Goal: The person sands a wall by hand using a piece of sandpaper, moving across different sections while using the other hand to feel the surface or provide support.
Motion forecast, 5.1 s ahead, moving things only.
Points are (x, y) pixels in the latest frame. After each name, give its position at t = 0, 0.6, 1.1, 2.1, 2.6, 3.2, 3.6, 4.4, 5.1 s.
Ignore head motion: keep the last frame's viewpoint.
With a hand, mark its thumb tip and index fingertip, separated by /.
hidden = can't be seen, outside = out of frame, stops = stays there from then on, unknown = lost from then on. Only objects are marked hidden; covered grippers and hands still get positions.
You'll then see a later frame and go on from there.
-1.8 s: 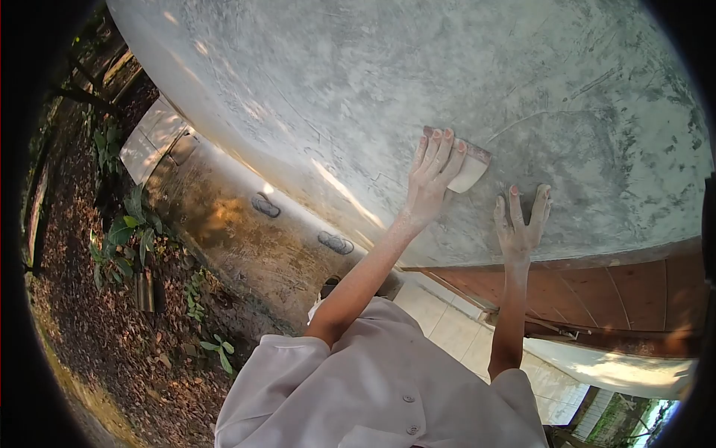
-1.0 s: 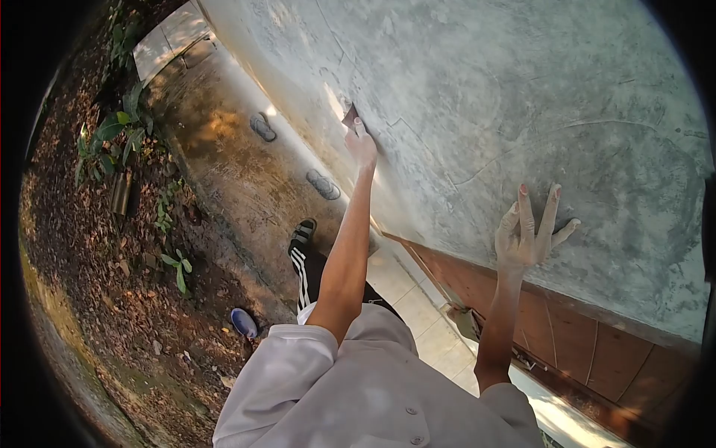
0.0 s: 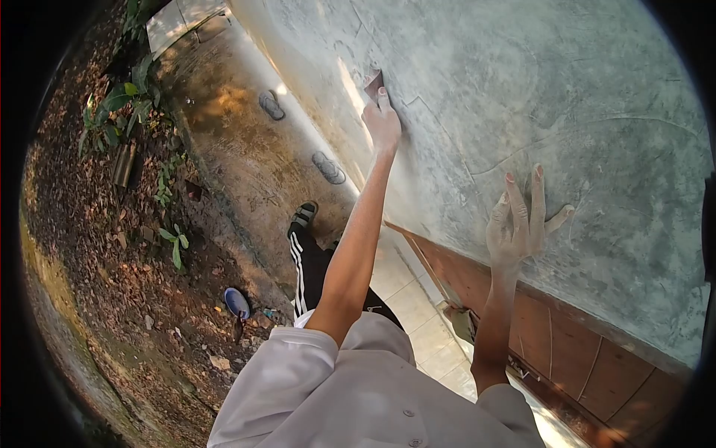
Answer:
folded brown and white sandpaper: (375, 85) (354, 90) (330, 66) (338, 73) (342, 86) (324, 70) (326, 73) (308, 49) (328, 73)
left hand: (386, 94)/(388, 98) (357, 90)/(365, 103) (337, 66)/(349, 76) (339, 71)/(349, 80) (341, 81)/(344, 83) (325, 65)/(322, 62) (330, 73)/(324, 67) (312, 50)/(310, 49) (330, 75)/(331, 75)
right hand: (508, 195)/(507, 174) (492, 168)/(489, 153) (474, 136)/(469, 119) (453, 91)/(453, 74) (440, 107)/(438, 88) (399, 103)/(403, 82) (404, 98)/(409, 79) (387, 111)/(396, 92) unknown

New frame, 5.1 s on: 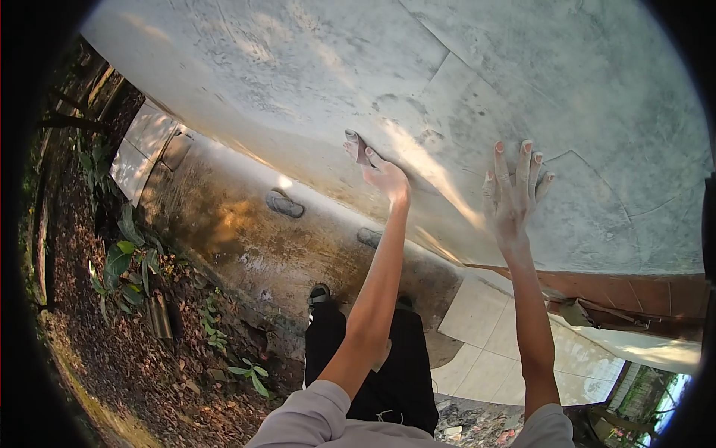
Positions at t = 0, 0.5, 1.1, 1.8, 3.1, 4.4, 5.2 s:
folded brown and white sandpaper: (358, 148) (342, 141) (324, 133) (339, 133) (323, 120) outside hidden
left hand: (365, 149)/(360, 147) (349, 140)/(336, 136) (329, 132)/(331, 135) (347, 131)/(333, 129) (334, 121)/(315, 112) outside unknown

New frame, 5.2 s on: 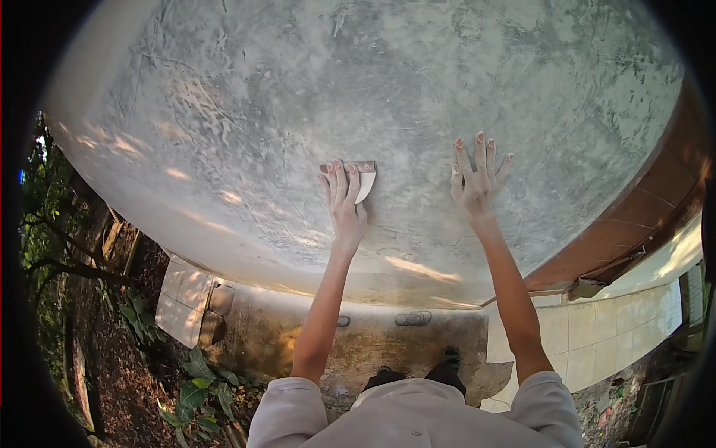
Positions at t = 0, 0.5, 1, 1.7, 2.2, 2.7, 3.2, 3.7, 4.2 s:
folded brown and white sandpaper: (355, 178) (374, 171) (430, 110) (489, 70) (513, 97) (509, 117) (418, 149) (418, 153) (392, 183)
left hand: (351, 188)/(350, 159) (362, 184)/(376, 152) (414, 131)/(441, 94) (358, 143)/(332, 104) (334, 156)/(309, 118) (328, 161)/(309, 127) (328, 166)/(310, 135) (327, 168)/(310, 137) (329, 174)/(300, 147)
right hand: (454, 164)/(455, 141) (455, 164)/(456, 141) (430, 161)/(454, 126) (484, 96)/(473, 73) (493, 106)/(503, 84) (486, 127)/(499, 112) (414, 171)/(417, 149) (402, 172)/(407, 152) (384, 198)/(386, 179)

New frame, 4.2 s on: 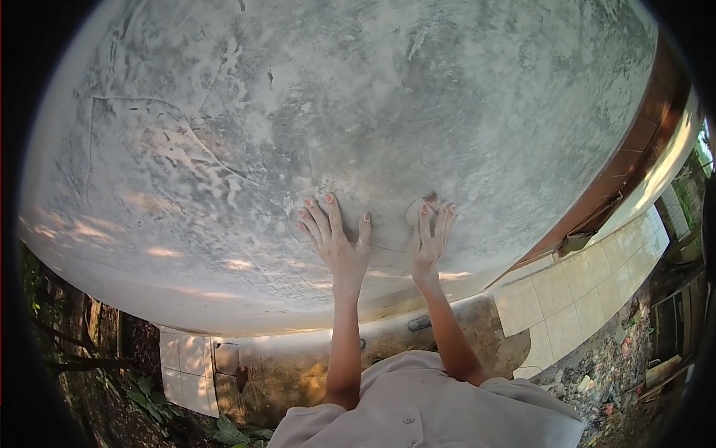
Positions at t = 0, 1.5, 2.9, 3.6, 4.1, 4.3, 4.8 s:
folded brown and white sandpaper: (426, 208) (481, 224) (526, 219) (566, 203) (592, 178) (567, 172) (583, 146)
left hand: (367, 215)/(328, 192) (395, 237)/(351, 230) (431, 227)/(377, 230) (463, 212)/(401, 209) (464, 212)/(407, 207) (466, 210)/(411, 205) (465, 214)/(413, 208)
right hand: (420, 225)/(422, 206) (469, 231)/(482, 222) (524, 221)/(528, 219) (562, 200)/(564, 202) (587, 177)/(590, 172) (555, 185)/(573, 173) (571, 161)/(585, 148)

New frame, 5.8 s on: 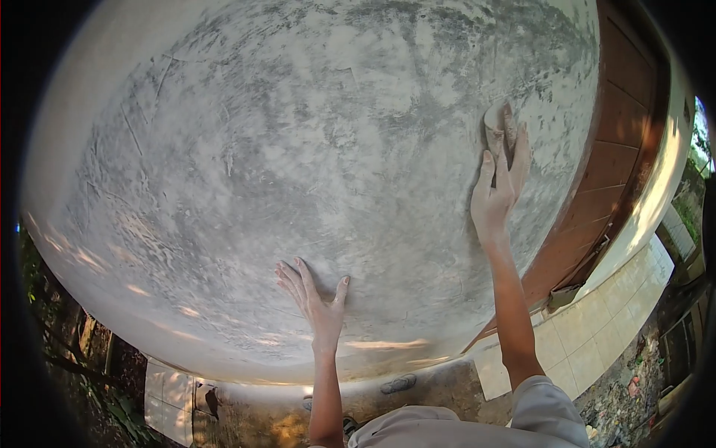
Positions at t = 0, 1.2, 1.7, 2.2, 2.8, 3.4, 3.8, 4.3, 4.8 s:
folded brown and white sandpaper: (501, 125) (487, 59) (340, 131) (272, 218) (238, 239) (300, 214) (320, 259) (391, 246) (461, 251)
left hand: (348, 279)/(294, 257) (333, 282)/(288, 254) (295, 283)/(245, 257) (280, 292)/(226, 271) (248, 306)/(199, 289) (258, 295)/(202, 280) (278, 285)/(218, 277) (310, 274)/(243, 270) (366, 270)/(295, 253)
right hand: (476, 157)/(482, 130) (453, 74)/(468, 58) (342, 168)/(329, 140) (276, 241)/(262, 224) (246, 257)/(234, 245) (298, 235)/(291, 214) (318, 270)/(313, 254) (370, 261)/(389, 244) (440, 260)/(463, 254)

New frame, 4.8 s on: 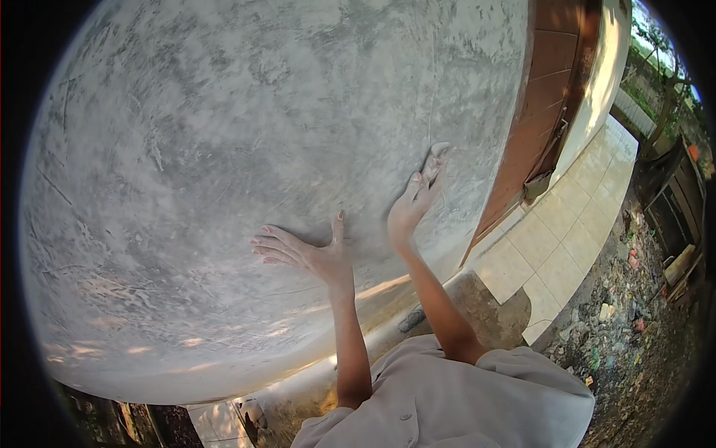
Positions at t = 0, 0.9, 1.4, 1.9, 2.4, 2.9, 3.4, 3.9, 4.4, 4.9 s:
folded brown and white sandpaper: (434, 160) (462, 163) (455, 131) (479, 15) outside outside outside (490, 2) (485, 2) (486, 20)
left hand: (343, 213)/(264, 226) (357, 211)/(289, 211) (360, 214)/(296, 215) (373, 182)/(298, 167) (373, 173)/(301, 152) stops
right hand: (416, 176)/(436, 163) (441, 171)/(454, 158) (438, 148)/(447, 127) (461, 35)/(463, 13) (481, 8)/outside (484, 6)/outside (493, 6)/outside (481, 13)/outside (477, 18)/outside (483, 42)/(478, 17)

